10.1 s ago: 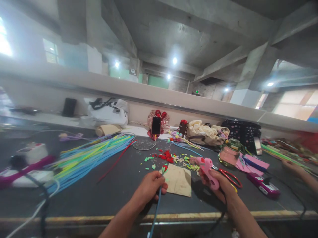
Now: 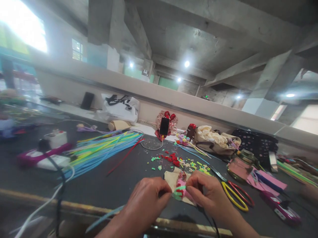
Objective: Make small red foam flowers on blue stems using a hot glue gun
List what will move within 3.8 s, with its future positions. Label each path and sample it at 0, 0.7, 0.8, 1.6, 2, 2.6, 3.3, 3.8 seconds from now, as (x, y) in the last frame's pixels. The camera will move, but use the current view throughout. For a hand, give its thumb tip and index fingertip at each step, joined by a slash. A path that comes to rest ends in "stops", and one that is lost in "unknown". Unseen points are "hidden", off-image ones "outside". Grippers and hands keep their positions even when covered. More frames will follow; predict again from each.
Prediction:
blue stem with red and green flower: (142, 201) (139, 203) (139, 203) (138, 204) (139, 206) (152, 196) (156, 203) (158, 206)
left hand: (168, 194)/(173, 199) (171, 201)/(177, 205) (171, 201)/(177, 206) (170, 202)/(177, 200) (171, 202)/(178, 206) (168, 192)/(172, 195) (171, 199)/(168, 204) (173, 197)/(168, 207)
right hand: (189, 188)/(190, 195) (187, 193)/(185, 199) (186, 193)/(185, 199) (186, 195)/(182, 201) (186, 193)/(183, 199) (185, 184)/(179, 189) (184, 217)/(172, 184) (183, 212)/(170, 184)

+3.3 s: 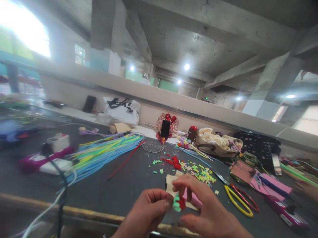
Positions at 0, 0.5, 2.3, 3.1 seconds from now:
blue stem with red and green flower: (159, 208) (161, 212) (151, 206) (146, 198)
left hand: (174, 204)/(171, 209) (176, 202)/(171, 213) (162, 185)/(160, 194) (150, 178)/(151, 178)
right hand: (187, 223)/(175, 188) (186, 218)/(173, 189) (214, 197)/(213, 200) (163, 185)/(163, 188)

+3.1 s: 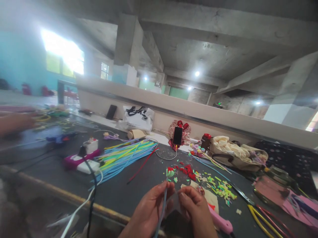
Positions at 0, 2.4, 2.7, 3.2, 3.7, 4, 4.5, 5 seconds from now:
left hand: (166, 185)/(168, 185) (176, 187)/(171, 192) (175, 186)/(170, 193) stops
right hand: (180, 193)/(179, 197) outside/(252, 237) (247, 199)/(242, 199) (232, 191)/(232, 193) (240, 189)/(239, 189) (238, 192)/(237, 191) (229, 183)/(227, 181) (226, 179)/(224, 180)

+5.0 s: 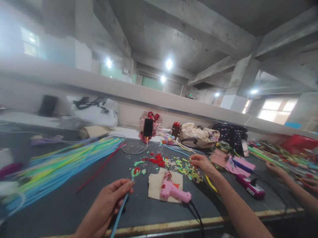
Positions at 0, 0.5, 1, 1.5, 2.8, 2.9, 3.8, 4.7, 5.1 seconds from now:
pink hot glue gun: (172, 190) (172, 190) (172, 190) (172, 190) (172, 190) (172, 190) (191, 174) (173, 180) (167, 180)
blue stem with red and green flower: (124, 202) (119, 209) (128, 205) (131, 207) (127, 212) (129, 212) (143, 209) (141, 201) (142, 201)
left hand: (137, 181)/(133, 189) (135, 181)/(132, 185) (141, 177)/(137, 185) (142, 179)/(138, 190) (138, 178)/(136, 195) (141, 179)/(139, 196) (155, 179)/(154, 186) (146, 169)/(145, 179) (146, 170)/(147, 179)
right hand: (191, 159)/(190, 160) (173, 187)/(172, 187) (146, 182)/(145, 184) (141, 185)/(143, 189) (173, 169)/(170, 172) (178, 181)/(176, 179) (191, 176)/(186, 177) (178, 186)/(165, 189) (168, 187)/(160, 187)

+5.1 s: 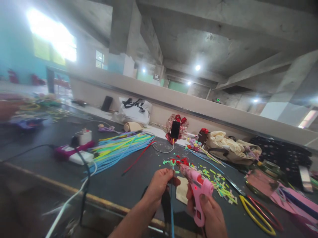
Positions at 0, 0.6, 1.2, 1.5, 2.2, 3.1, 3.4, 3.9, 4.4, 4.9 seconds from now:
right hand: (200, 194)/(190, 191) (197, 191)/(187, 195) (196, 190)/(188, 198) (196, 190)/(189, 202) (197, 195)/(188, 203) (197, 194)/(189, 204) (197, 195)/(187, 197) (197, 193)/(187, 198) (197, 194)/(190, 205) (197, 194)/(190, 205)

